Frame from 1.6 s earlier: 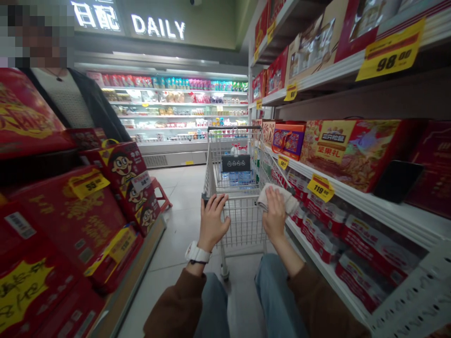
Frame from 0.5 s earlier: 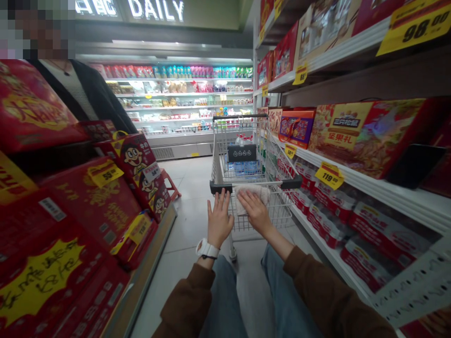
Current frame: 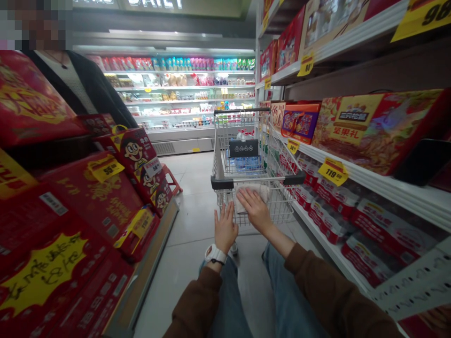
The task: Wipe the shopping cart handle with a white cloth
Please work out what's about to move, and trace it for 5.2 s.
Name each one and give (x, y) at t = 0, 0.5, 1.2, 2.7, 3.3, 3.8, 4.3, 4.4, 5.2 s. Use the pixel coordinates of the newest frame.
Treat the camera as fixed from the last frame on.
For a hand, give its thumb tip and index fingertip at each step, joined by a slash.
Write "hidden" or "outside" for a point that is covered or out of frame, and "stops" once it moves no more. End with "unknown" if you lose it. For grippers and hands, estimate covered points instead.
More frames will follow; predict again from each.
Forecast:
white cloth: (253, 195) (252, 196) (257, 196) (275, 193) (279, 193) (281, 197) (293, 200) (291, 203) (297, 198)
left hand: (232, 224)/(234, 204) (235, 226)/(235, 206) (234, 224)/(234, 204) (232, 223)/(232, 204) (231, 223)/(232, 204) (242, 227)/(242, 207) (253, 223)/(255, 203) stops
right hand: (252, 206)/(237, 195) (252, 205)/(236, 193) (256, 206)/(241, 194) (277, 207)/(260, 192) (282, 205)/(265, 192) (286, 211)/(268, 198) (295, 215)/(279, 200) (295, 217)/(279, 203) (299, 213)/(285, 195)

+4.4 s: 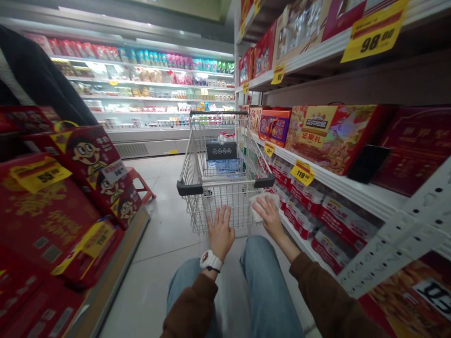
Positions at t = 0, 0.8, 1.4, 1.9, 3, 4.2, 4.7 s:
white cloth: (264, 206) (270, 201) (265, 206) (263, 206) (255, 205) (245, 210) (238, 207)
left hand: (227, 228)/(230, 208) (229, 227)/(230, 207) (231, 226)/(231, 206) (233, 226)/(233, 206) (235, 230)/(234, 207) (205, 230)/(207, 208) (207, 228)/(208, 205)
right hand: (268, 219)/(253, 206) (271, 215)/(258, 198) (267, 218)/(253, 201) (264, 218)/(251, 203) (259, 218)/(244, 202) (244, 217)/(229, 206) (240, 215)/(225, 206)

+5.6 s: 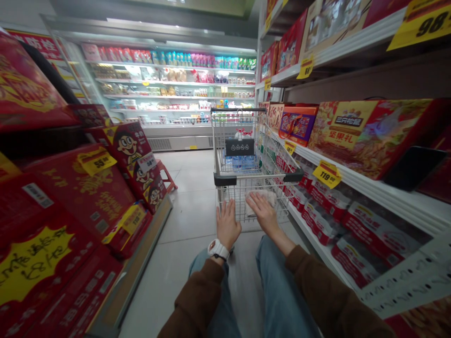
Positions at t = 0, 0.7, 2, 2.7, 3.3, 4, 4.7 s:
white cloth: (261, 201) (267, 203) (260, 210) (256, 205) (254, 212) (289, 196) (300, 175)
left hand: (234, 222)/(234, 200) (241, 224)/(242, 203) (234, 225)/(237, 205) (234, 227)/(238, 207) (232, 226)/(237, 206) (227, 206)/(228, 189) (245, 182)/(241, 183)
right hand: (260, 209)/(246, 200) (269, 214)/(252, 200) (260, 220)/(244, 206) (255, 216)/(240, 203) (255, 220)/(239, 209) (289, 209)/(275, 192) (297, 187)/(286, 169)

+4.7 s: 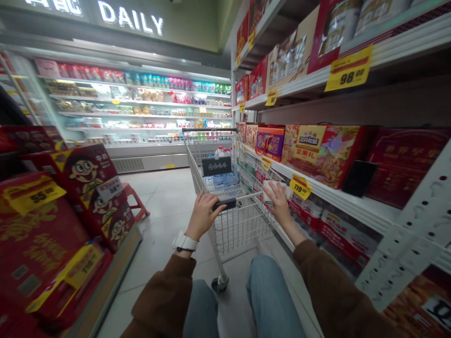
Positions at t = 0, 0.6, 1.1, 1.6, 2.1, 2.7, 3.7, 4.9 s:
white cloth: (276, 192) (276, 183) (281, 186) (277, 198) (259, 194) (260, 193) (268, 191) (252, 187)
metal wire shopping cart: (231, 192) (223, 190) (210, 197) (197, 199) (178, 204) (179, 210) (182, 213) (183, 211)
left hand: (225, 205)/(220, 206) (252, 204)/(251, 204) (256, 203)/(255, 193) (221, 194)/(221, 186) (225, 205)/(230, 188) (229, 210)/(237, 190) (171, 215)/(168, 191) (146, 213)/(137, 190)
right hand: (275, 204)/(263, 187) (278, 193)/(270, 179) (287, 197)/(275, 179) (280, 214)/(265, 192) (258, 208)/(246, 187) (261, 207)/(247, 188) (264, 200)/(256, 183) (253, 195)/(242, 181)

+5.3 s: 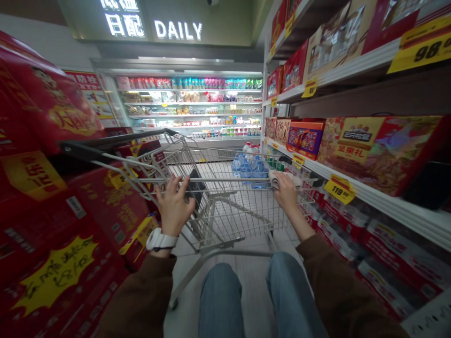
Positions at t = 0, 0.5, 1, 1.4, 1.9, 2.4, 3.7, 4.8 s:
white cloth: (284, 180) (257, 178) (232, 181) (209, 182) (233, 180) (251, 177) (311, 177) (286, 180)
metal wire shopping cart: (218, 196) (219, 196) (219, 196) (220, 195) (218, 194) (221, 189) (223, 187) (216, 194)
left hand: (190, 196)/(190, 176) (184, 197)/(182, 178) (173, 198)/(170, 177) (175, 199)/(173, 178) (174, 197)/(173, 178) (227, 193)/(228, 174) (218, 192)/(219, 174) (202, 195)/(203, 176)
right hand: (279, 188)/(272, 173) (257, 190)/(244, 174) (231, 194)/(216, 175) (202, 192)/(190, 175) (232, 191)/(217, 175) (250, 190)/(236, 172) (312, 187)/(302, 172) (290, 189)/(277, 174)

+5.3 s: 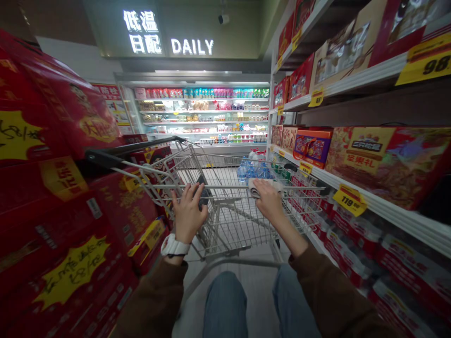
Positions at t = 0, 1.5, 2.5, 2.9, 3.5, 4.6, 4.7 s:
white cloth: (264, 187) (210, 203) (228, 204) (233, 205) (245, 201) (253, 204) (252, 205)
left hand: (202, 203)/(204, 184) (174, 209)/(176, 187) (186, 219)/(188, 195) (207, 221)/(210, 199) (216, 216)/(220, 196) (206, 219)/(211, 200) (204, 219)/(210, 200)
right hand: (261, 198)/(251, 182) (203, 213)/(192, 202) (228, 215)/(209, 201) (232, 214)/(217, 201) (244, 210)/(230, 197) (256, 217)/(240, 199) (255, 217)/(238, 200)

